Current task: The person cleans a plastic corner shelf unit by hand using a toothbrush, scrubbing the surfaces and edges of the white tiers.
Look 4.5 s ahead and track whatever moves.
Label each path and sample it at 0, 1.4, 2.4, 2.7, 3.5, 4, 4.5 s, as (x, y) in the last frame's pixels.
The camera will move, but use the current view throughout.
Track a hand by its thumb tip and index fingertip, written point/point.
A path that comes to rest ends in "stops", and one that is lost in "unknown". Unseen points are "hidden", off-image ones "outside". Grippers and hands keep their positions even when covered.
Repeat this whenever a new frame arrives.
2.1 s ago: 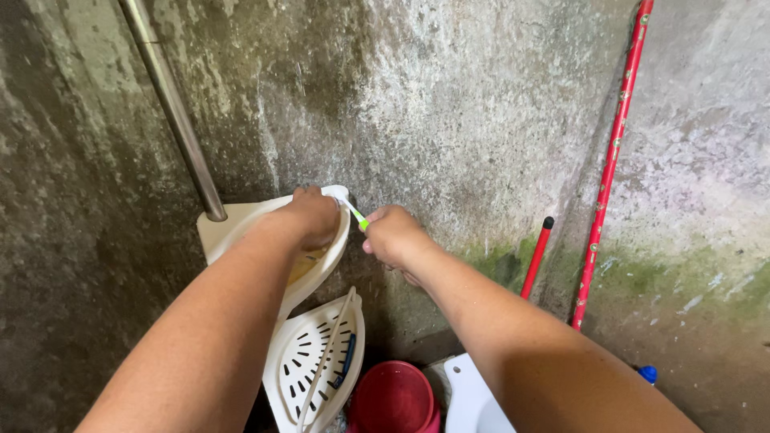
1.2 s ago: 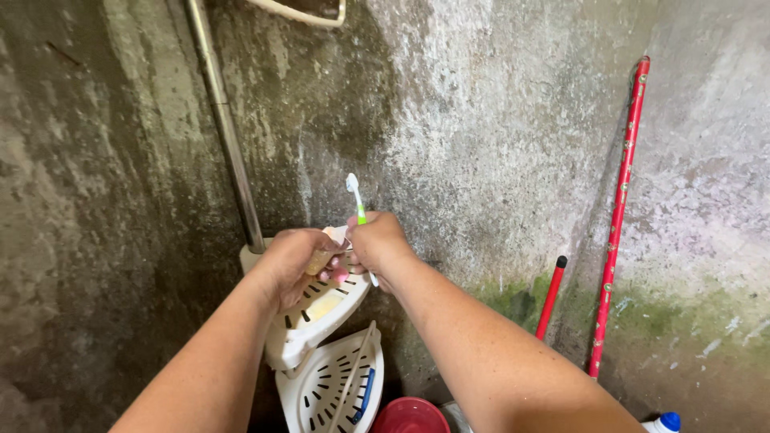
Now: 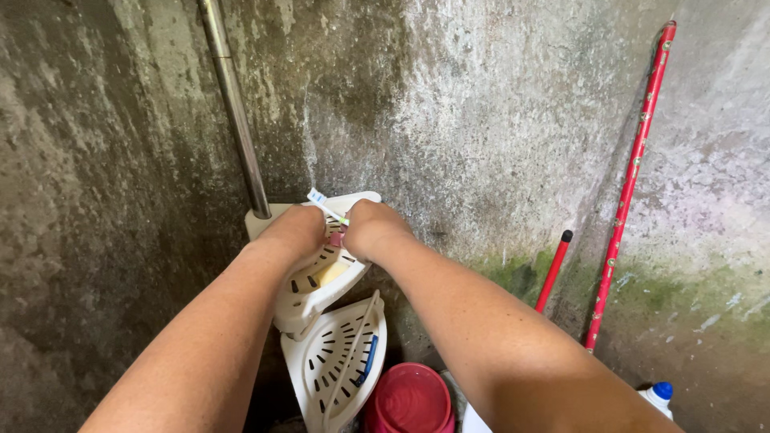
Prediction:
white and green toothbrush: (344, 221) (362, 207) (360, 225) (356, 229) (375, 209) (377, 192) (378, 136)
bunch of pink and yellow soap pieces: (334, 243) (336, 235) (343, 262) (343, 265) (343, 213) (345, 174) (348, 79)
left hand: (317, 236)/(318, 236) (331, 196)/(344, 205) (339, 279)/(335, 257) (343, 278)/(333, 262) (343, 218)/(333, 233) (350, 186)/(350, 192) (344, 146)/(350, 148)
right hand: (353, 239)/(352, 234) (346, 215)/(345, 218) (359, 256)/(362, 228) (357, 258)/(358, 240) (362, 215)/(354, 206) (360, 189)/(354, 184) (359, 139)/(353, 138)

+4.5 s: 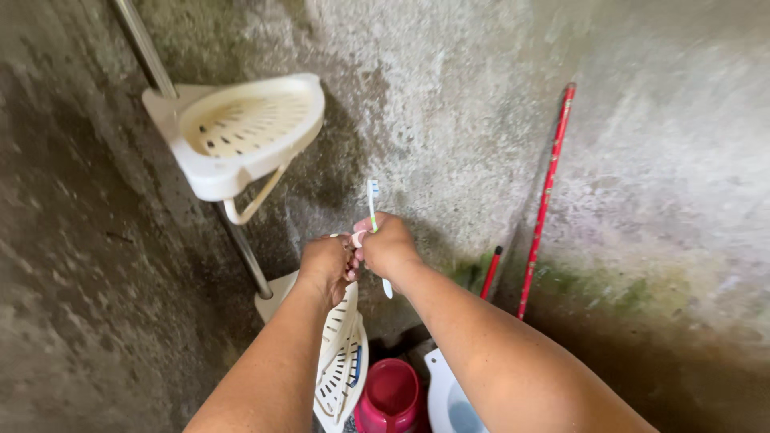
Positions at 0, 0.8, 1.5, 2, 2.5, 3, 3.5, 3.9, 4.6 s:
white and green toothbrush: (375, 230) (369, 190) (339, 172) (327, 170) (366, 164) (466, 202) (453, 251) (435, 288) (404, 316)
bunch of pink and yellow soap pieces: (354, 239) (325, 140) (311, 87) (295, 121) (354, 108) (354, 108) (354, 108) (354, 108) hidden
left hand: (349, 239)/(355, 241) (340, 189)/(345, 201) (318, 176)/(301, 170) (301, 182)/(291, 161) (328, 135)/(329, 147) (437, 168)/(435, 158) (433, 243)/(436, 227) (408, 285)/(411, 270) (383, 331)/(379, 315)
right hand: (361, 235)/(356, 231) (348, 191)/(342, 192) (323, 174)/(315, 184) (320, 163)/(314, 169) (367, 167)/(353, 160) (477, 204)/(462, 196) (455, 270)/(450, 253) (439, 294)/(437, 298) (419, 326)/(405, 312)

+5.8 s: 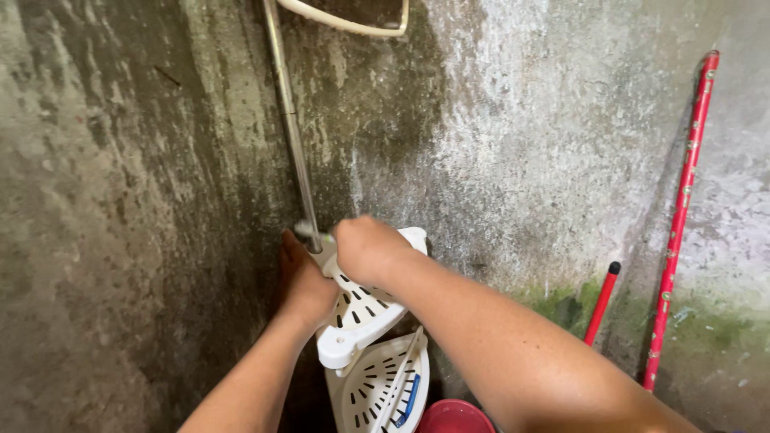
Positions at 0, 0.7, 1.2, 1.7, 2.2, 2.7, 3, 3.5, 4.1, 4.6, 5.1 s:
white and green toothbrush: (330, 237) (330, 225) (350, 223) (321, 230) (321, 213) (326, 224) (333, 252) (321, 219) (288, 203) (293, 187) (303, 203)
left hand: (339, 273)/(285, 235) (319, 272)/(283, 233) (311, 279)/(280, 234) (316, 277)/(277, 234) (311, 280)/(280, 237) (314, 279)/(288, 240) (314, 288)/(292, 241) (336, 293)/(300, 255) (326, 289)/(291, 251) (328, 290)/(285, 252) (329, 296)/(278, 251)
right hand: (354, 251)/(343, 249) (355, 236)/(328, 219) (359, 226)/(346, 221) (325, 245)/(328, 262) (331, 226)/(334, 233) (327, 239)/(325, 243) (343, 265)/(346, 266) (346, 223)/(323, 218) (314, 220)/(304, 215) (321, 206)/(321, 206) (329, 217)/(325, 216)

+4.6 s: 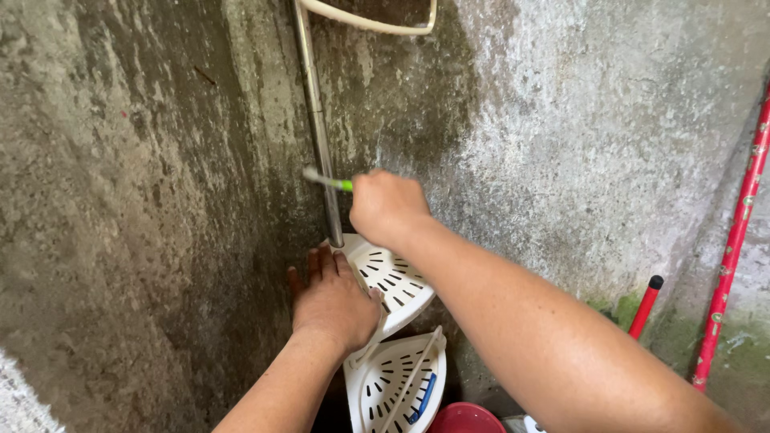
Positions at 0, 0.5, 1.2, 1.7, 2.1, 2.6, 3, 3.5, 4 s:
white and green toothbrush: (345, 185) (354, 201) (379, 229) (372, 198) (342, 225) (343, 233) (344, 213) (350, 207) (354, 222)
left hand: (372, 286)/(334, 247) (373, 292)/(328, 246) (371, 289)/(327, 245) (371, 291)/(326, 246) (349, 270)/(335, 257) (311, 260)/(317, 253) (344, 265)/(349, 275) (343, 295)/(347, 268) (335, 295)/(342, 283)
right hand: (371, 205)/(370, 205) (378, 215)/(373, 215) (405, 233)/(394, 229) (396, 211)/(386, 202) (346, 233)/(340, 227) (342, 253)/(328, 247) (351, 228)/(345, 240) (352, 230)/(346, 225) (353, 238)/(362, 244)

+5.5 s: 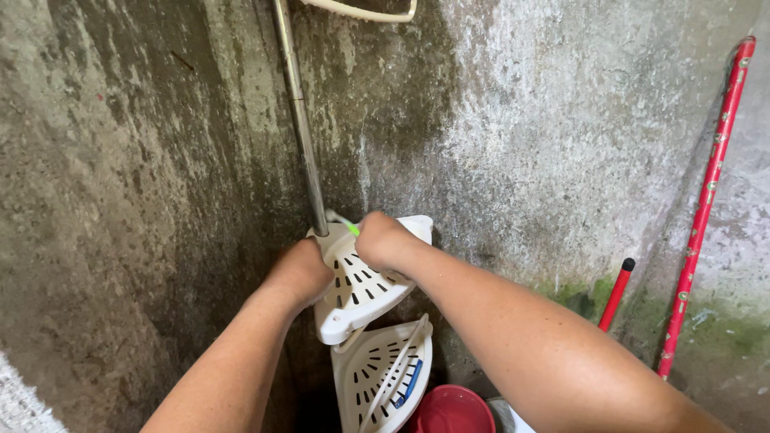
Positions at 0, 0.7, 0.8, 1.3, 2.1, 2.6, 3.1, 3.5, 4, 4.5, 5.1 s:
white and green toothbrush: (354, 230) (342, 206) (342, 235) (325, 231) (291, 194) (288, 190) (293, 197) (285, 150) (287, 135) (282, 136) (276, 77)
left hand: (323, 272)/(331, 254) (329, 259)/(333, 258) (324, 248)/(335, 245) (330, 234)/(338, 247) (278, 211)/(279, 218) (270, 212)/(268, 219) (276, 214)/(270, 229) (267, 173)/(265, 176) (265, 163)/(265, 170) (253, 155)/(254, 159) (262, 114)/(266, 125)
right hand: (367, 244)/(362, 242) (341, 232)/(344, 228) (341, 264)/(344, 259) (348, 271)/(332, 235) (348, 275)/(354, 258) (351, 279)/(353, 258) (352, 282)/(355, 259) (353, 273)/(362, 269) (354, 274)/(362, 264) (348, 274)/(353, 250) (338, 218)/(356, 189)

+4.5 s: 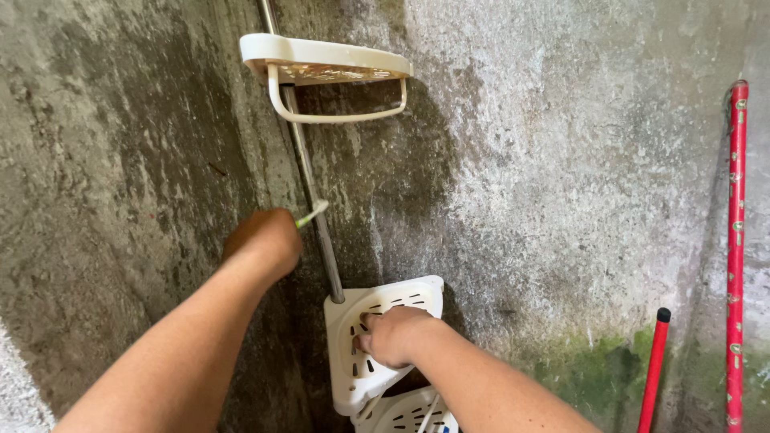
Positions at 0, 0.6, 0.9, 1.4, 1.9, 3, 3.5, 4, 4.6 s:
white and green toothbrush: (300, 223) (294, 177) (310, 207) (317, 207) (320, 229) (342, 190) (357, 241) (360, 243) (337, 217)
left hand: (276, 241)/(278, 243) (283, 208)/(287, 214) (308, 224)/(309, 236) (322, 227)/(326, 235) (324, 243)/(336, 248) (337, 325)/(346, 312) (337, 334)/(342, 317) (337, 331)/(345, 302) (320, 274)/(311, 241)
right hand: (360, 340)/(369, 315) (349, 289)/(367, 260) (344, 284)/(366, 256) (347, 248)/(339, 229) (329, 265)/(317, 234) (345, 220)/(345, 208) (360, 252)/(366, 255) (371, 256)/(363, 247) (365, 226)/(343, 214)

